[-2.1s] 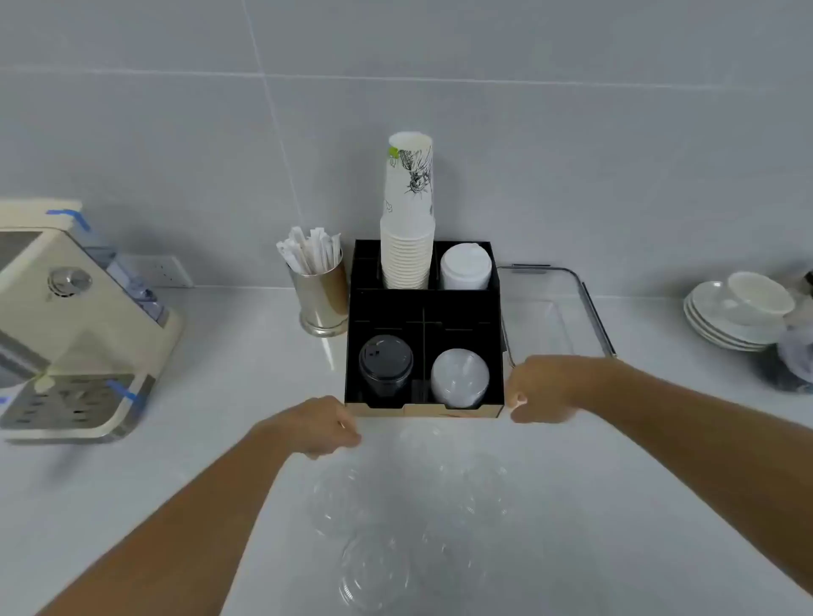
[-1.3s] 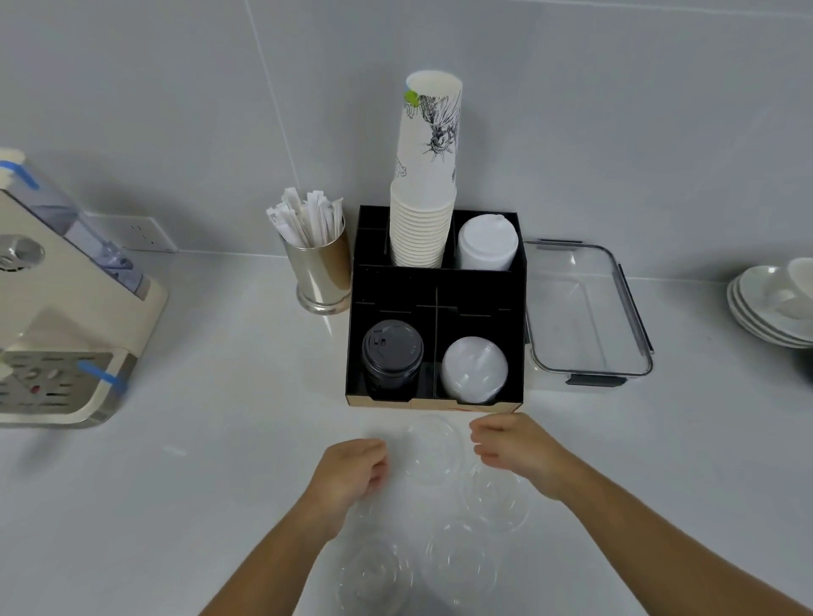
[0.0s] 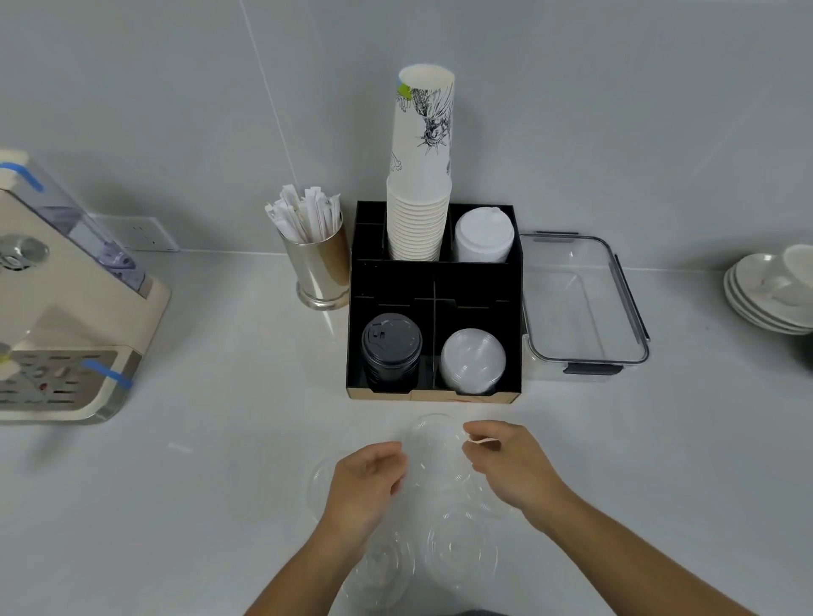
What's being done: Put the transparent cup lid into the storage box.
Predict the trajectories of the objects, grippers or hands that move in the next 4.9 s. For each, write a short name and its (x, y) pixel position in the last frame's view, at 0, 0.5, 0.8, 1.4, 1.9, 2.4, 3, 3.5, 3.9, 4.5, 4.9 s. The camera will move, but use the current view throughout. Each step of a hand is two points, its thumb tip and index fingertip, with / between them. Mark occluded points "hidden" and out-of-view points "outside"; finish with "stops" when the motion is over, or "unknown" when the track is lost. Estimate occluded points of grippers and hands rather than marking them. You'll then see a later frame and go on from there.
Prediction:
transparent cup lid: (437, 452) (455, 444) (473, 419) (476, 363) stops
left hand: (403, 464)/(412, 461) (421, 449)/(418, 435) (438, 421)/(432, 406) (449, 378)/(475, 362) (453, 366)/(478, 357) (459, 374)/(474, 370) (465, 373)/(480, 359) (463, 376)/(476, 354) (448, 399)/(458, 398) (448, 455)/(453, 458) (464, 464)/(466, 466)
right hand: (466, 442)/(462, 425) (465, 452)/(476, 405) (458, 447)/(487, 370) (466, 398)/(489, 335) (462, 385)/(481, 346) (457, 381)/(483, 337) (491, 374)/(488, 370) (498, 369)/(487, 363) (530, 389)/(523, 386) (551, 482)/(544, 470) (545, 504)/(543, 512)

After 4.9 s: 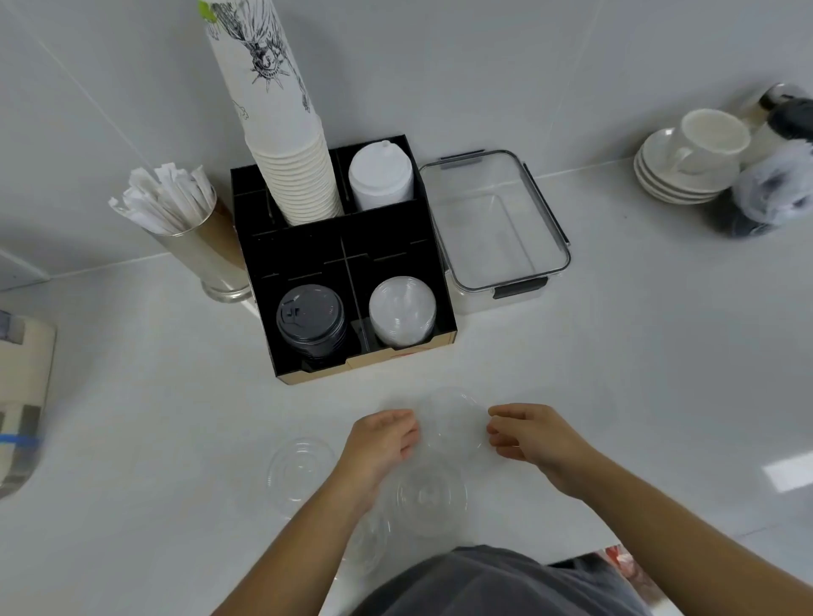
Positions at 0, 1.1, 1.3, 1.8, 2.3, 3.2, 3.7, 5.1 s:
transparent cup lid: (453, 423) (430, 367) (419, 341) (405, 307) stops
left hand: (415, 417)/(417, 418) (398, 354)/(397, 338) (388, 331)/(386, 312) (399, 308)/(382, 312) (414, 319)/(394, 307) (419, 335)/(399, 298) (405, 327)/(393, 318) (420, 553)/(410, 563)
right hand: (499, 431)/(501, 437) (464, 377)/(469, 377) (448, 351)/(457, 345) (435, 317)/(434, 299) (436, 319)/(423, 326) (431, 318)/(414, 317) (452, 324)/(442, 316) (452, 468)/(455, 469)

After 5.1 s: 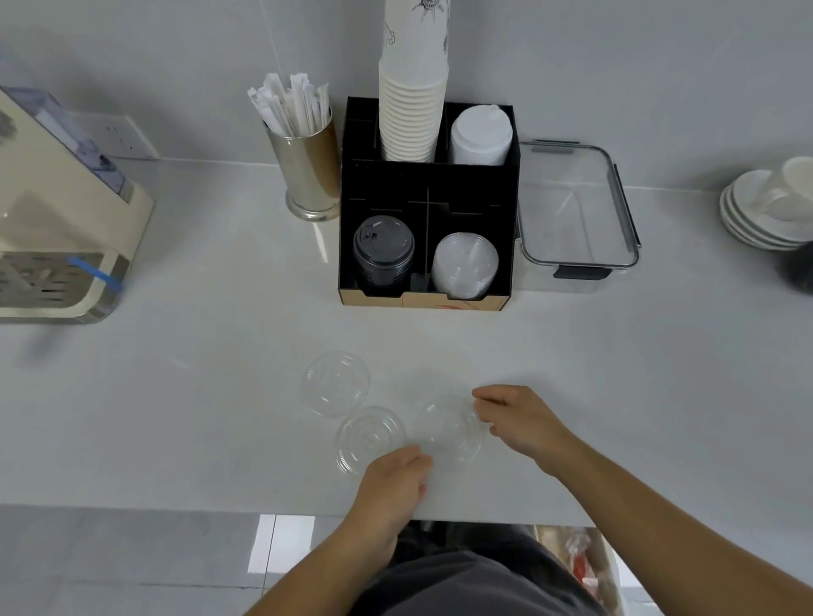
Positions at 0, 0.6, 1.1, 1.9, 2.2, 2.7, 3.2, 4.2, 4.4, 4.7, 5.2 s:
transparent cup lid: (448, 429) (454, 425) (446, 379) (471, 266) stops
left hand: (431, 470)/(422, 474) (428, 453)/(435, 454) (418, 399)/(424, 400) (451, 297)/(447, 286) (452, 278)/(455, 277) (446, 275)/(452, 280) (464, 273)/(457, 284) (455, 278)/(458, 290) (446, 287)/(449, 283) (397, 320)/(404, 312) (328, 404)/(337, 418)
right hand: (478, 409)/(478, 414) (489, 406)/(475, 400) (487, 369)/(479, 381) (462, 292)/(484, 270) (451, 285)/(479, 248) (452, 279)/(471, 245) (451, 282)/(472, 252) (453, 285)/(475, 249) (465, 279)/(478, 256) (465, 283)/(471, 262) (425, 357)/(427, 335)

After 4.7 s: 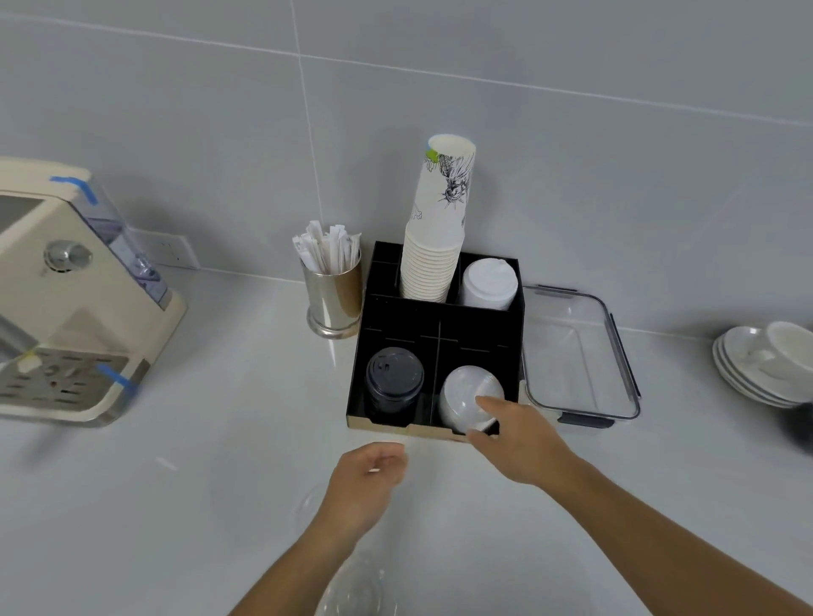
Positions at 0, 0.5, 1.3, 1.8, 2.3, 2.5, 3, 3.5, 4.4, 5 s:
transparent cup lid: (357, 591) (357, 591) (364, 598) (361, 595) (364, 577) (377, 549) (405, 496) (442, 442) (474, 399) (471, 401)
left hand: (402, 460)/(410, 455) (320, 550)/(328, 568) (312, 613)/outside (318, 608)/(332, 599) (322, 592)/(323, 570) (332, 566)/(334, 541) (368, 487)/(370, 468) (421, 420)/(431, 404) (480, 394)/(472, 379) (465, 410)/(463, 384)
right hand: (471, 428)/(477, 402) (427, 504)/(430, 474) (397, 597)/(404, 603) (404, 601)/(408, 602) (393, 566)/(388, 545) (405, 546)/(399, 525) (436, 504)/(440, 484) (475, 450)/(477, 444) (501, 411)/(506, 398) (499, 416)/(488, 402)

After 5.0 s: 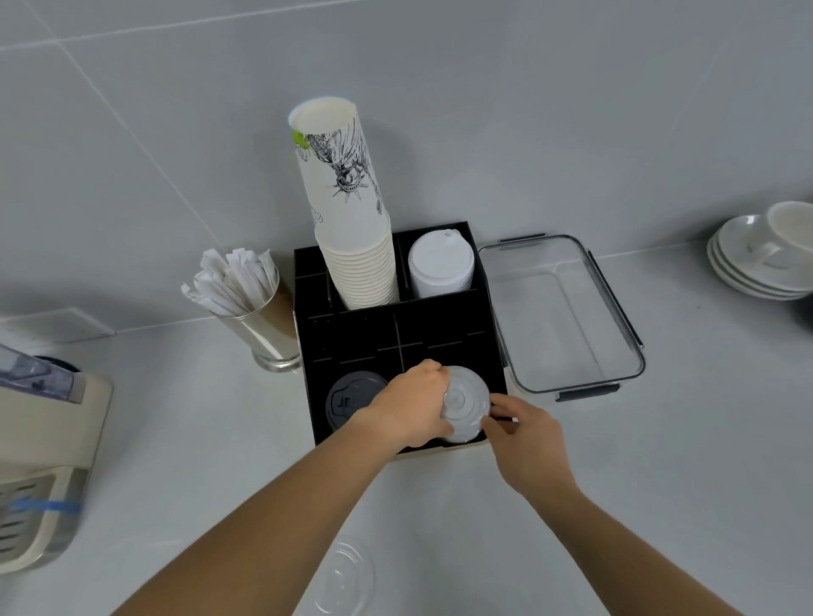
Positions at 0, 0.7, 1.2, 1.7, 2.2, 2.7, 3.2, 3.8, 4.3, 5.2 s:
transparent cup lid: (338, 580) (338, 580) (338, 580) (338, 580) (338, 580) (338, 580) (340, 583) (347, 549) (399, 476) (456, 395)
left hand: (451, 421)/(442, 388) (450, 421)/(440, 387) (438, 437)/(429, 389) (316, 556)/(314, 535) outside outside outside (303, 594)/(293, 576) (365, 515)/(357, 506) (442, 424)/(426, 409)
right hand: (488, 421)/(472, 411) (490, 415)/(487, 433) (511, 420)/(502, 420) (471, 474)/(465, 472) (388, 535)/(391, 533) (353, 564)/(357, 568) (359, 560)/(363, 572) (375, 539)/(369, 548) (434, 477)/(430, 469) (487, 396)/(470, 372)

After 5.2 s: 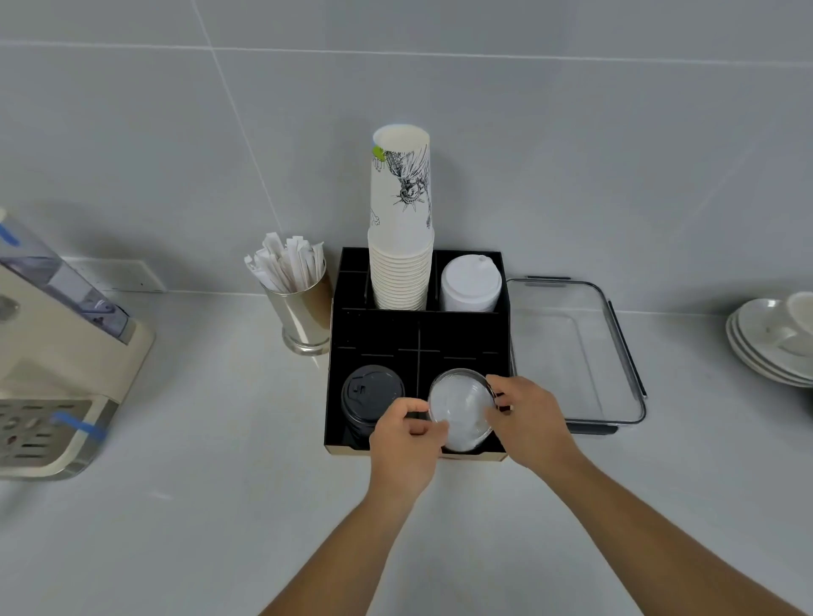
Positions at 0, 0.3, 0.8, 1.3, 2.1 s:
left hand: (445, 425)/(433, 408) (440, 422)/(440, 411) (453, 429)/(463, 404) (449, 434)/(463, 421) (434, 437)/(448, 441)
right hand: (491, 411)/(478, 387) (472, 418)/(477, 397) (466, 428)/(468, 396) (462, 430)/(471, 387) (471, 434)/(482, 416)

